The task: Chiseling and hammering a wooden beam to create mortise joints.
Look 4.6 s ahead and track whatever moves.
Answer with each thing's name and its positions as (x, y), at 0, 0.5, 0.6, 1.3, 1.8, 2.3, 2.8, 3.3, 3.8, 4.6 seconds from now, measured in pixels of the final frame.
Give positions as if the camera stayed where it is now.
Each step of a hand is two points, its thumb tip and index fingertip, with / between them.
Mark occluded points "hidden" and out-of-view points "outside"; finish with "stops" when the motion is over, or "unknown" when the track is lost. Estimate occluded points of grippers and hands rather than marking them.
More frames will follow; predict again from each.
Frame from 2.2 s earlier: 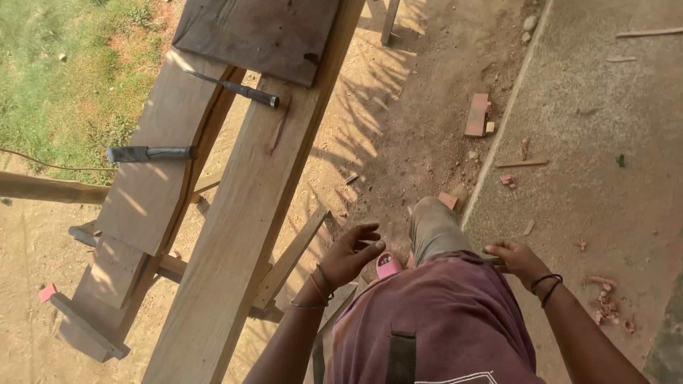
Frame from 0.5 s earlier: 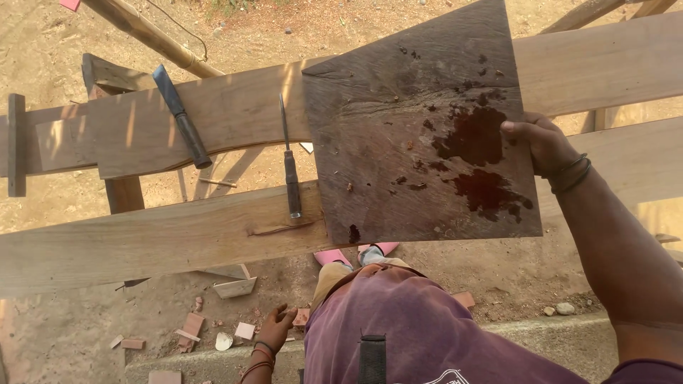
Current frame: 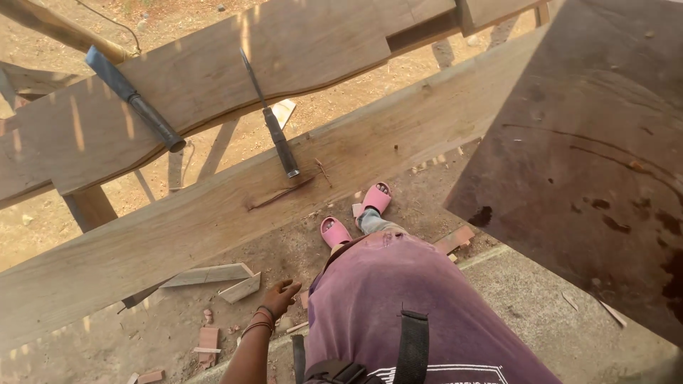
stained square wooden board: (503, 207) (602, 314) (587, 306) (430, 145) (302, 144) stops
narrow chisel with black handle: (272, 119) (272, 119) (272, 119) (272, 119) (272, 119) (272, 119) (272, 119) (159, 153) (153, 102) (183, 94)
left hand: (301, 283)/(292, 280) (308, 247)/(299, 240) (307, 243)/(299, 235) (281, 328)/(273, 323) (312, 346)/(306, 342) (319, 307)/(307, 294) (259, 246)/(245, 227) (229, 264)/(234, 243) (183, 262)/(188, 242) (167, 245)/(168, 223)

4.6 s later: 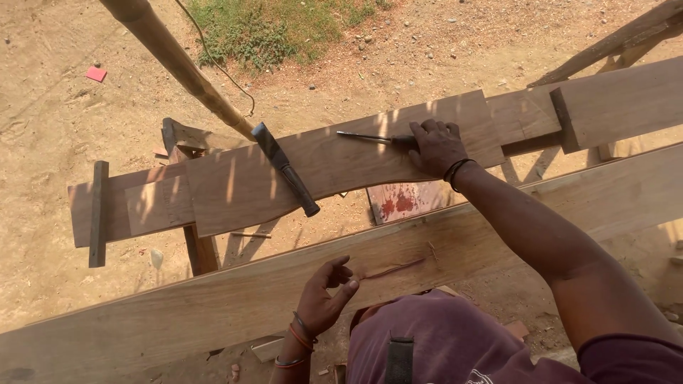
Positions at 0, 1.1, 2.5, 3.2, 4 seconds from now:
narrow chisel with black handle: (397, 141) (366, 144) stops
pair of long mortised wooden beams: (374, 267) (492, 217) (532, 220) (454, 261) (444, 293)
left hand: (356, 281)/(347, 257) (400, 221)/(384, 223) (426, 273)/(396, 232) (466, 337)/(428, 299) outside
right hand: (412, 155)/(414, 123) (534, 230)/(489, 226) (538, 229)/(490, 220) (494, 259)/(474, 270) (491, 290)/(489, 281)

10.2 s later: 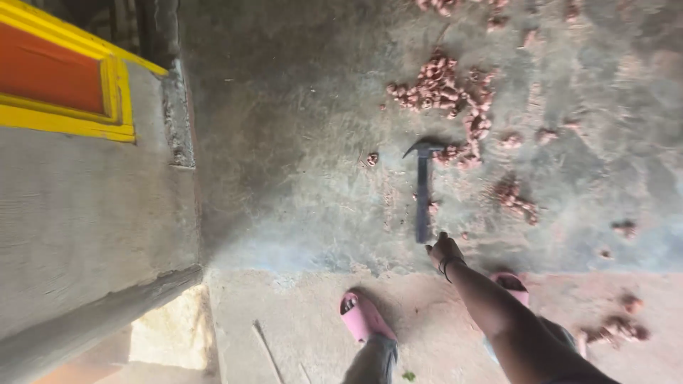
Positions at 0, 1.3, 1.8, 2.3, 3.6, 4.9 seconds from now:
black claw hammer: (424, 183) outside outside outside outside outside
right hand: (424, 245)/(440, 238) outside outside outside outside outside

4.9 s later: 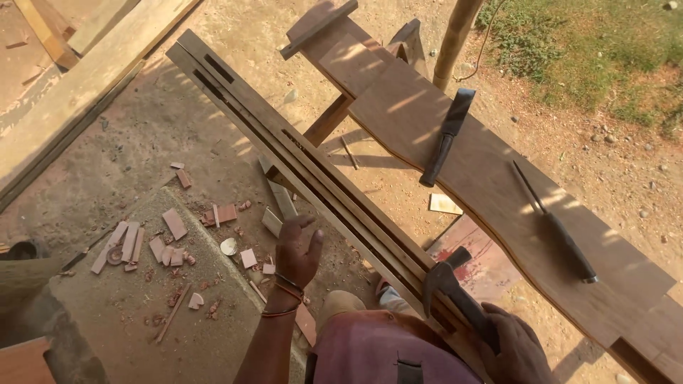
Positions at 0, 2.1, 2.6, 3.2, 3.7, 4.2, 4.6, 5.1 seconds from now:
pair of long mortised wooden beams: (341, 208) outside (536, 366) outside outside outside outside (465, 271)
black claw hammer: (466, 304) (426, 295) (445, 285) (460, 261) stops
right hand: (477, 336)/(486, 313) (431, 309)/(445, 285) (458, 306)/(488, 288) outside outside outside outside outside

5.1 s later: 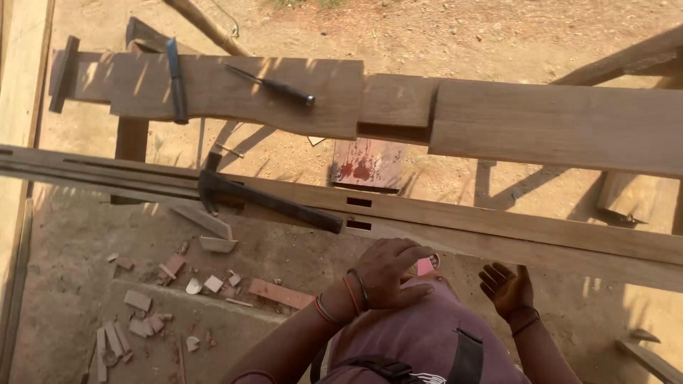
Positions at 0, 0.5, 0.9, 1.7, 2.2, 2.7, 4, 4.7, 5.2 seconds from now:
pair of long mortised wooden beams: (359, 213) (359, 213) (282, 189) (260, 212) (248, 202) (245, 199) (407, 246) (295, 200) (296, 197)
black claw hammer: (261, 199) (261, 199) (274, 204) (288, 210) (310, 196) (302, 191) (276, 206) (286, 185) (304, 187)
left hand: (429, 290)/(429, 250) (329, 330)/(319, 310) (222, 309)/(221, 298) (180, 207)/(201, 188) (174, 199)/(197, 183) (178, 197)/(203, 186) unknown
right hand: (523, 261)/(492, 261) (389, 317)/(383, 310) (261, 235)/(268, 191) (262, 223)/(275, 188) (291, 211)/(301, 183) (283, 203)/(290, 174) (239, 202)/(248, 174) (260, 210)/(269, 163) (282, 213)/(292, 169)

